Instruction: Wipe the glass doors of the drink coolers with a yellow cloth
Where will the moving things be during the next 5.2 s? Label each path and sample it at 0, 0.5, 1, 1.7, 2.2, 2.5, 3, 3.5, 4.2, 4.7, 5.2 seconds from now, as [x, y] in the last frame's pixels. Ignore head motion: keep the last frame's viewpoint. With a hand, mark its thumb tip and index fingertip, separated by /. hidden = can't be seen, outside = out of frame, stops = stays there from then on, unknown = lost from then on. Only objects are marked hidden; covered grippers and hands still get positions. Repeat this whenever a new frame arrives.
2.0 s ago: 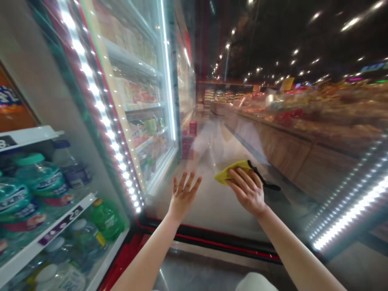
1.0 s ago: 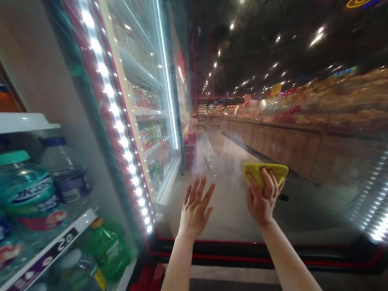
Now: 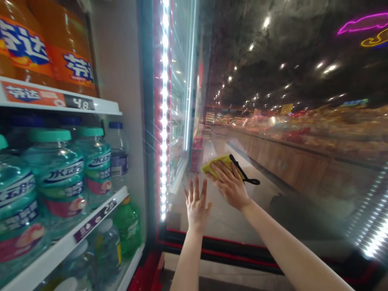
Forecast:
yellow cloth with black loop: [221, 167] [209, 167] [199, 156] [211, 163] [199, 165] [190, 168] [198, 172] [223, 176] [249, 186] [261, 185] [272, 181]
left hand: [208, 200]/[205, 181] [200, 202]/[193, 185] [201, 204]/[194, 185] [204, 205]/[195, 185] [205, 205]/[190, 187] [205, 203]/[180, 190] [201, 203]/[182, 191] [201, 204]/[189, 185] [221, 204]/[215, 180] [238, 204]/[237, 180] [247, 205]/[250, 181]
right hand: [217, 183]/[206, 173] [207, 182]/[194, 174] [193, 172]/[183, 163] [205, 178]/[192, 172] [189, 182]/[182, 179] [180, 185]/[172, 183] [189, 189]/[179, 184] [218, 190]/[208, 178] [246, 200]/[236, 191] [260, 199]/[248, 188] [264, 194]/[253, 179]

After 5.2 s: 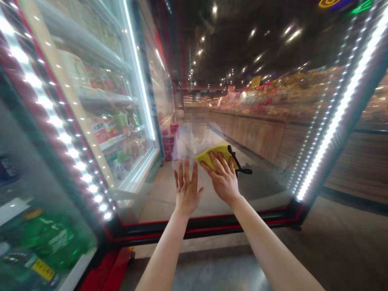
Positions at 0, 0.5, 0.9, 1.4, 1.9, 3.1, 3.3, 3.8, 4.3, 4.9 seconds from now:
yellow cloth with black loop: [218, 158] [243, 167] [266, 160] [277, 158] [280, 157] [294, 175] [297, 166] [272, 176] [264, 174] [230, 183]
left hand: [201, 187]/[196, 163] [214, 187]/[212, 166] [216, 187]/[213, 166] [223, 189]/[226, 170] [235, 194]/[242, 175] [249, 200]/[260, 184] [249, 201]/[259, 185] [235, 199]/[247, 186] [218, 197]/[226, 183] [199, 204]/[201, 185]
right hand: [212, 173]/[199, 161] [237, 179]/[228, 167] [252, 169]/[255, 152] [264, 167]/[267, 151] [265, 166]/[271, 152] [283, 181]/[292, 169] [284, 172]/[295, 160] [257, 183]/[264, 171] [251, 181]/[253, 167] [226, 193]/[216, 184]

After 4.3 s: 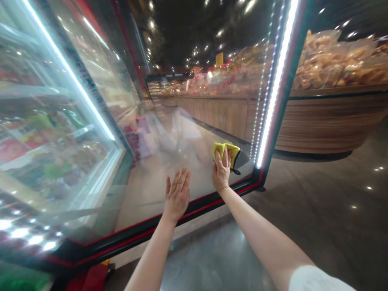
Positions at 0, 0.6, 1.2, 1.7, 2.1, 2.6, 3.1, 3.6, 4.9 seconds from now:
yellow cloth with black loop: [226, 154] [197, 171] [189, 182] [174, 181] [169, 174] [158, 174] [148, 191] [137, 205] [84, 206]
left hand: [185, 188]/[189, 173] [168, 200]/[165, 182] [159, 203]/[150, 187] [148, 208]/[137, 192] [140, 213]/[129, 195] [130, 219]/[116, 202] [121, 224]/[103, 207] [106, 233]/[85, 217] [88, 253]/[64, 239]
right hand: [216, 164]/[215, 151] [195, 181]/[183, 176] [187, 191]/[173, 191] [171, 194]/[156, 191] [167, 186]/[151, 181] [157, 188]/[138, 183] [152, 200]/[132, 201] [134, 217]/[118, 223] [74, 226]/[53, 228]

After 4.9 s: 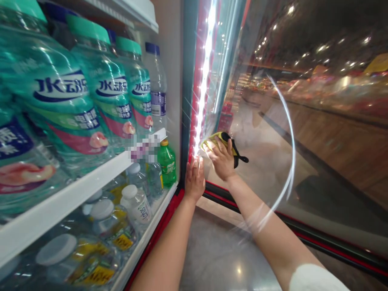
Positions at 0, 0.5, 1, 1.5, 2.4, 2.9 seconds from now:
yellow cloth with black loop: [219, 146] [215, 154] [226, 162] [242, 165] [278, 180] [289, 184]
left hand: [200, 175]/[202, 158] [195, 178]/[195, 162] [200, 179]/[201, 162] [210, 177]/[212, 161] [233, 181]/[245, 168] [234, 184]/[248, 171]
right hand: [209, 155]/[202, 148] [205, 162]/[198, 156] [216, 169]/[209, 162] [232, 172]/[224, 163] [266, 186]/[255, 180] [277, 190]/[266, 184]

